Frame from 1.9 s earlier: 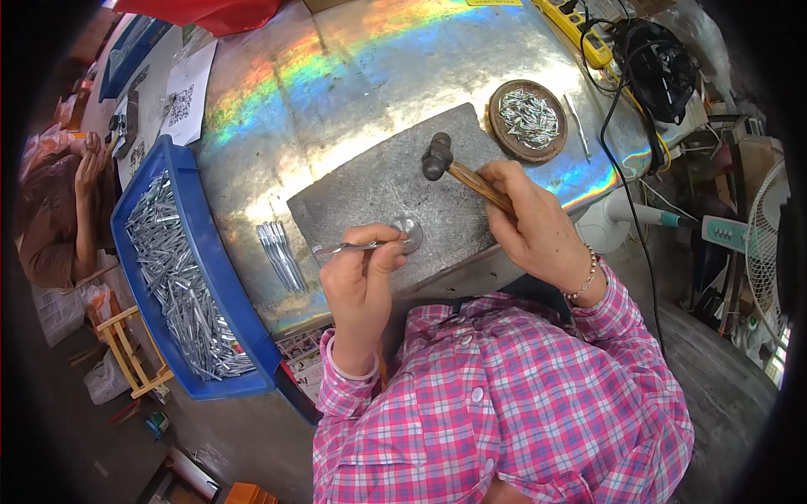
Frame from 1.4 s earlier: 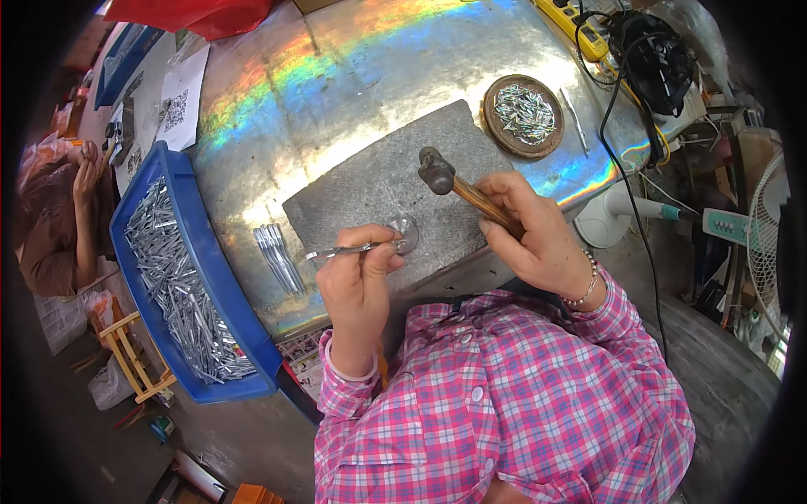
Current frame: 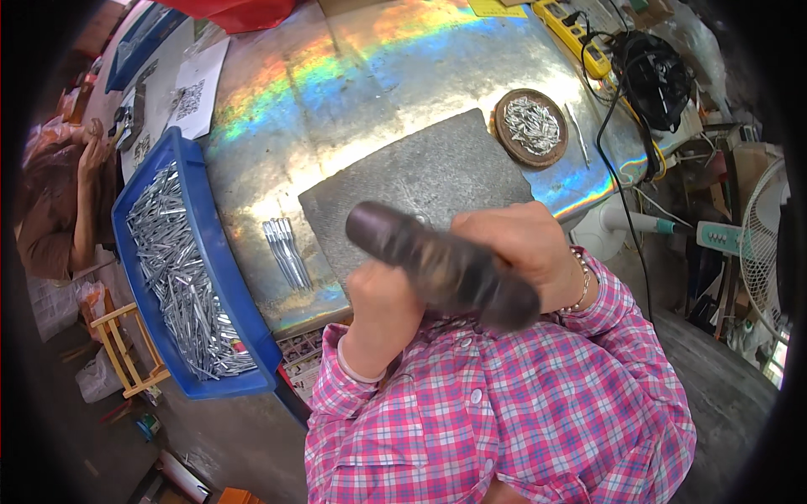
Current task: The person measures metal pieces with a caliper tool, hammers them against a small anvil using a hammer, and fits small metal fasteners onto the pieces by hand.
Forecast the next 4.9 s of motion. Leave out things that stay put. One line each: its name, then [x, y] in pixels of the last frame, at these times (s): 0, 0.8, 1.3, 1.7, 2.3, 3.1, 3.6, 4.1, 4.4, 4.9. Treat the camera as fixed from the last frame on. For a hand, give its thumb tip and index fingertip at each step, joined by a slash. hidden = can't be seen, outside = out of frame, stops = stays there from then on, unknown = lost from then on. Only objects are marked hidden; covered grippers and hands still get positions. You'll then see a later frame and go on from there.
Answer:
ball-peen hammer with wooden handle: [454, 265] [495, 259] [419, 286] [507, 280] [577, 286] [467, 200] stops
slim silver metal piece: hidden [438, 252] [438, 252] [439, 251] [439, 251] [465, 295] [471, 293] [480, 326] [474, 350] [440, 273]
left hand: [426, 266]/[430, 251] [426, 248]/[432, 241] [439, 263]/[440, 246] [428, 247]/[435, 241] [426, 244]/[430, 237] [461, 299]/[489, 312] [466, 314]/[487, 315] [476, 336]/[491, 327] [478, 350]/[480, 344] [426, 276]/[463, 257]
right hand: [448, 300]/[433, 249] [516, 300]/[500, 247] [459, 303]/[442, 276] [536, 317]/[517, 258] [563, 314]/[564, 253] [460, 276]/[452, 287] [464, 292]/[463, 299] [461, 346]/[473, 325] [459, 362]/[465, 343] [581, 112]/[584, 105]

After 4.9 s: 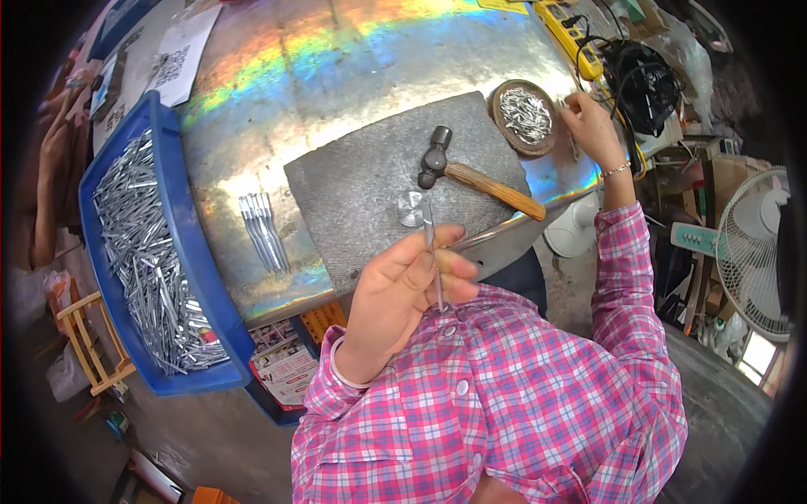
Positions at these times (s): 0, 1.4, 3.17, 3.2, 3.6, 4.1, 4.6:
slim silver metal piece: [432, 252] [452, 260] [446, 243] [446, 244] [449, 253] [455, 261] [456, 262]
slim silver metal piece: [569, 131] [462, 255] [450, 243] [450, 244] [454, 256] [461, 265] [460, 266]
left hand: [420, 255]/[456, 236] [450, 274]/[445, 262] [447, 208]/[454, 214] [447, 208]/[456, 214] [466, 233]/[461, 229] [466, 244]/[461, 241] [463, 244]/[461, 241]
right hand: [567, 106]/[570, 100] [457, 267]/[459, 248] [445, 179]/[458, 192] [446, 179]/[459, 192] [462, 200]/[474, 210] [470, 224]/[480, 224] [459, 208]/[472, 217]

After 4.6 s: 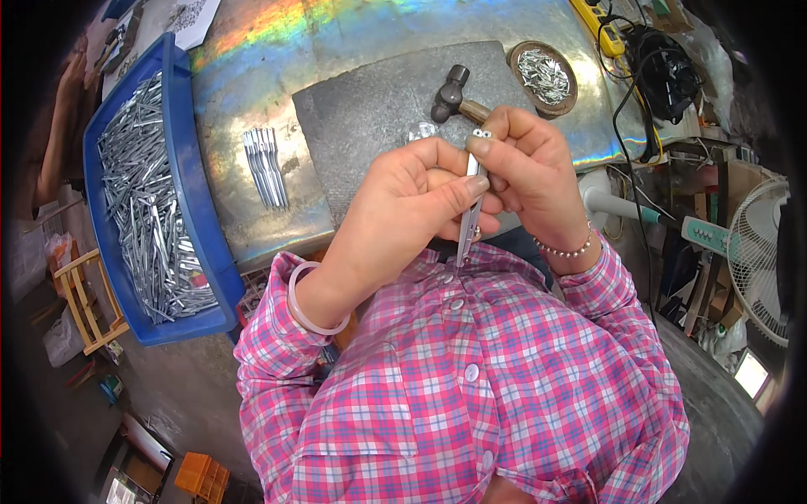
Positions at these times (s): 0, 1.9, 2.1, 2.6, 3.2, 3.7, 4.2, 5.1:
slim silver metal piece: [470, 199] [506, 193] [502, 190] [500, 180] [445, 181] [448, 223] [434, 244] [418, 216]
slim silver metal piece: [475, 202] [512, 193] [509, 190] [518, 180] [570, 130] [593, 108] stops
left hand: [479, 179]/[477, 179] [526, 186]/[506, 190] [525, 187]/[504, 190] [516, 182]/[500, 184] [417, 174]/[419, 164] [438, 249]/[433, 237] [434, 259]/[435, 249] [396, 240]/[401, 223]
right hand: [478, 141]/[490, 154] [531, 133]/[534, 150] [529, 135]/[532, 152] [534, 125]/[529, 138] [570, 119]/[564, 93] [454, 212]/[452, 209] [426, 212]/[430, 213] [427, 195]/[427, 197]

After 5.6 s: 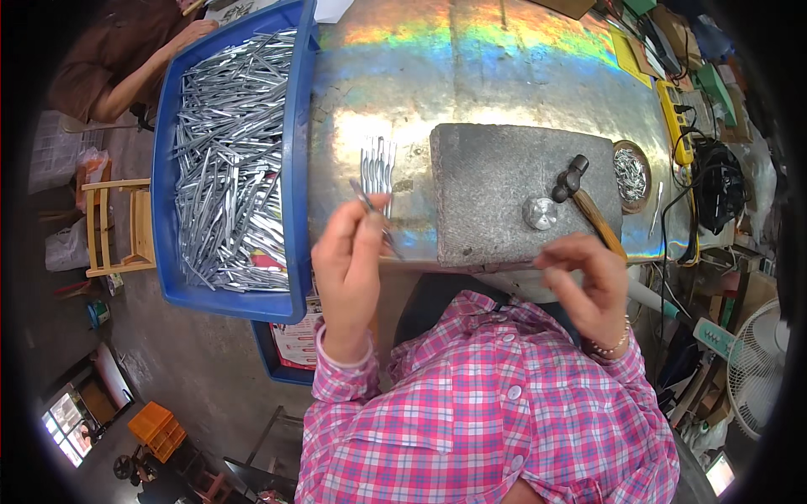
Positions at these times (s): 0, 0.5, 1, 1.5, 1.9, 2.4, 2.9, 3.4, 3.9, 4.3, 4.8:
ball-peen hammer with wooden handle: [586, 208] [584, 205] [586, 203] [600, 222] [566, 213] [552, 203] [552, 207] [578, 201] [646, 287] [653, 236] [634, 214]
slim silver metal piece: [376, 217] [358, 179] [359, 171] hidden hidden hidden hidden hidden hidden hidden hidden
left hand: [377, 218]/[382, 204] [350, 171]/[343, 157] [353, 194]/[348, 178] [567, 391]/[577, 381] [677, 478]/[673, 466] [691, 473]/[687, 461] [691, 475]/[690, 461] [676, 418]/[676, 407] [551, 288]/[557, 276] [469, 336]/[476, 319] [242, 239]/[231, 233]
right hand: [543, 277]/[547, 256] [600, 225]/[606, 213] [596, 223]/[603, 202] [590, 235]/[600, 214] [565, 233]/[584, 220] [554, 229]/[578, 215] [553, 232]/[578, 218] [577, 218]/[587, 213] [614, 299]/[608, 287] [625, 240]/[617, 232] [614, 219]/[608, 215]

